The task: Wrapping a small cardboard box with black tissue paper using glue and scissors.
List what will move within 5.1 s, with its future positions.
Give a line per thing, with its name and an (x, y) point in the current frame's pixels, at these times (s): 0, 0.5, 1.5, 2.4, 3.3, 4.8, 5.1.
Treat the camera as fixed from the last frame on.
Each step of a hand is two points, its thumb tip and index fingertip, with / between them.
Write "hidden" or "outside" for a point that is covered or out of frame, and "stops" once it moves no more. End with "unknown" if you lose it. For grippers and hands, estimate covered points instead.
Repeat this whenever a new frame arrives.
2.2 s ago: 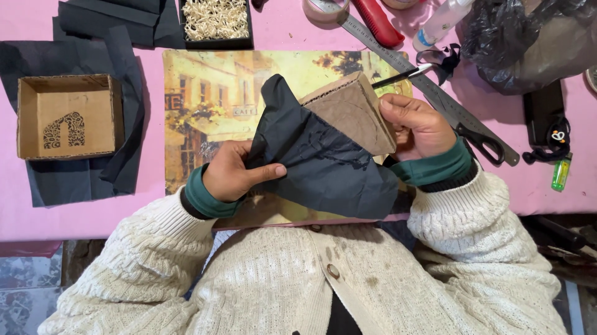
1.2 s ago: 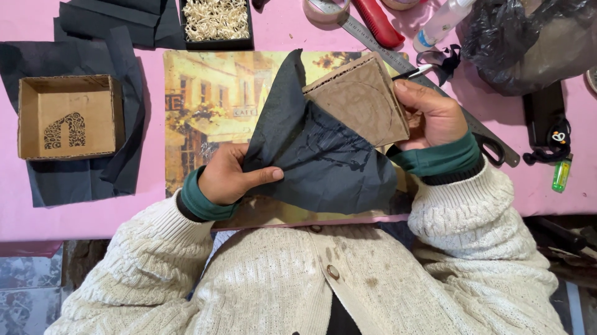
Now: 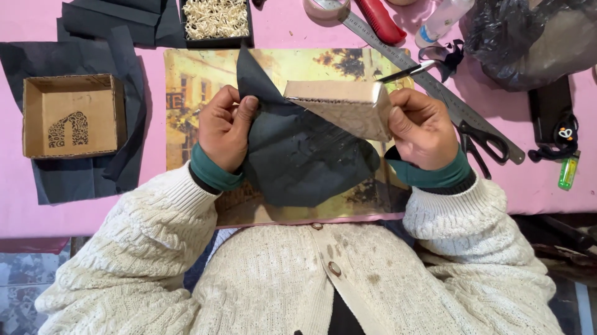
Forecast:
small plain cardboard box: (340, 108) (351, 101) (373, 82) (410, 64) (531, 42) (392, 75) (415, 69)
black tissue paper sheet with glue: (303, 149) (309, 149) (302, 132) (301, 117) (305, 107) (318, 123) (310, 115)
left hand: (248, 97)/(254, 108) (247, 100)/(252, 108) (242, 99)/(245, 108) (242, 102)/(241, 115) (249, 98)/(244, 104) (327, 86)/(349, 78) (296, 75)/(322, 58)
right hand: (391, 108)/(387, 118) (408, 95)/(399, 98) (420, 89)/(408, 69) (445, 86)/(444, 58) (540, 96)/(571, 50) (412, 114)/(405, 88) (413, 128)/(416, 103)

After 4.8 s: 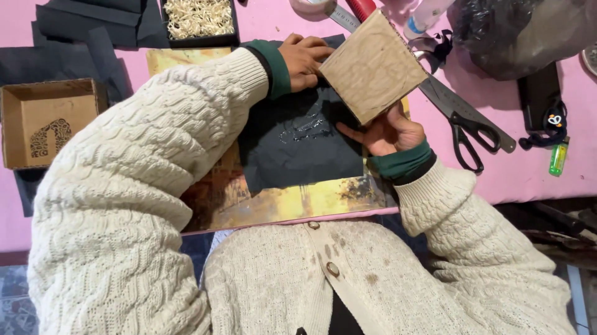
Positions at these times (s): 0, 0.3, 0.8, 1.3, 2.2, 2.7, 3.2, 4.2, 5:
small plain cardboard box: (373, 67) (394, 60) (309, 96) (292, 103) (292, 106) stops
black tissue paper sheet with glue: (300, 119) (289, 111) stops
left hand: (309, 80)/(331, 71) (274, 70)/(300, 52) (272, 164)/(257, 89) (273, 168)/(257, 88) (272, 168)/(257, 87) (272, 167)/(257, 87) (272, 169)/(257, 86) (272, 170)/(256, 89) (260, 107)/(258, 78)
right hand: (394, 105)/(386, 80) (395, 120)/(396, 94) (312, 125)/(314, 126) (295, 131)/(301, 132) (293, 132)/(299, 134) (296, 134)/(299, 135) (332, 84)/(335, 86) (311, 93)/(333, 98) (320, 94)/(304, 75)

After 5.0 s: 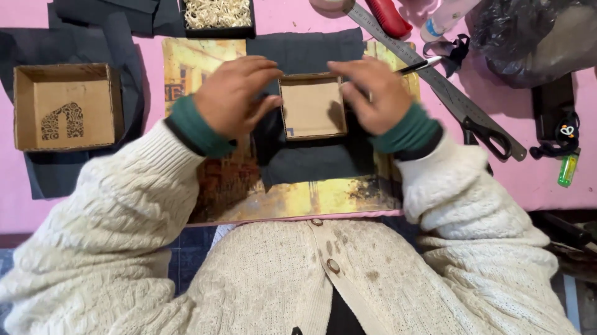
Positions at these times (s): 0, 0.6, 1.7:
small plain cardboard box: (313, 107) (313, 107) (323, 95)
black tissue paper sheet with glue: (311, 108) (311, 108) (322, 94)
left hand: (280, 102)/(280, 73) (305, 102)/(303, 103) (260, 78)/(261, 87)
right hand: (342, 92)/(327, 72) (324, 119)/(321, 104) (377, 75)/(378, 82)

